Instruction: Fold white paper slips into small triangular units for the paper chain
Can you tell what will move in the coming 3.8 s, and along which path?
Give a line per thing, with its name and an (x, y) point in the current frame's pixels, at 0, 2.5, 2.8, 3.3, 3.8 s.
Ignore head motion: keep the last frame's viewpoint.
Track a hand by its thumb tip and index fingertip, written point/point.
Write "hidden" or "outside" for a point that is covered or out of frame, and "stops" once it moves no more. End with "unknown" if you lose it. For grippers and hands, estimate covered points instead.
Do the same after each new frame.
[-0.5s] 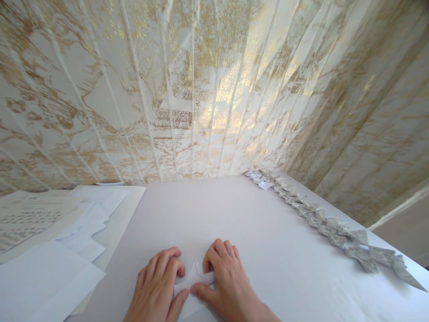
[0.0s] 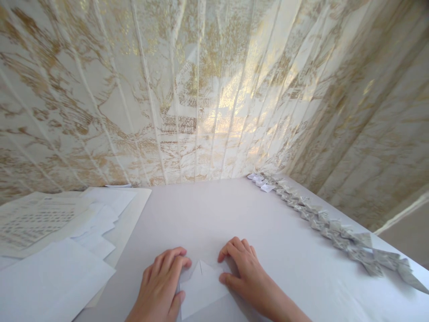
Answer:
white folded paper slip: (201, 288) (204, 276) (202, 275) (200, 274) (202, 277)
left hand: (173, 290)/(190, 268) (190, 274)/(189, 282) (189, 274)/(191, 276) (191, 274)/(192, 277) (188, 272)/(192, 277)
right hand: (228, 277)/(220, 266) (220, 275)/(224, 275) (218, 276)/(207, 271) (201, 287)/(197, 287) (219, 281)/(214, 293)

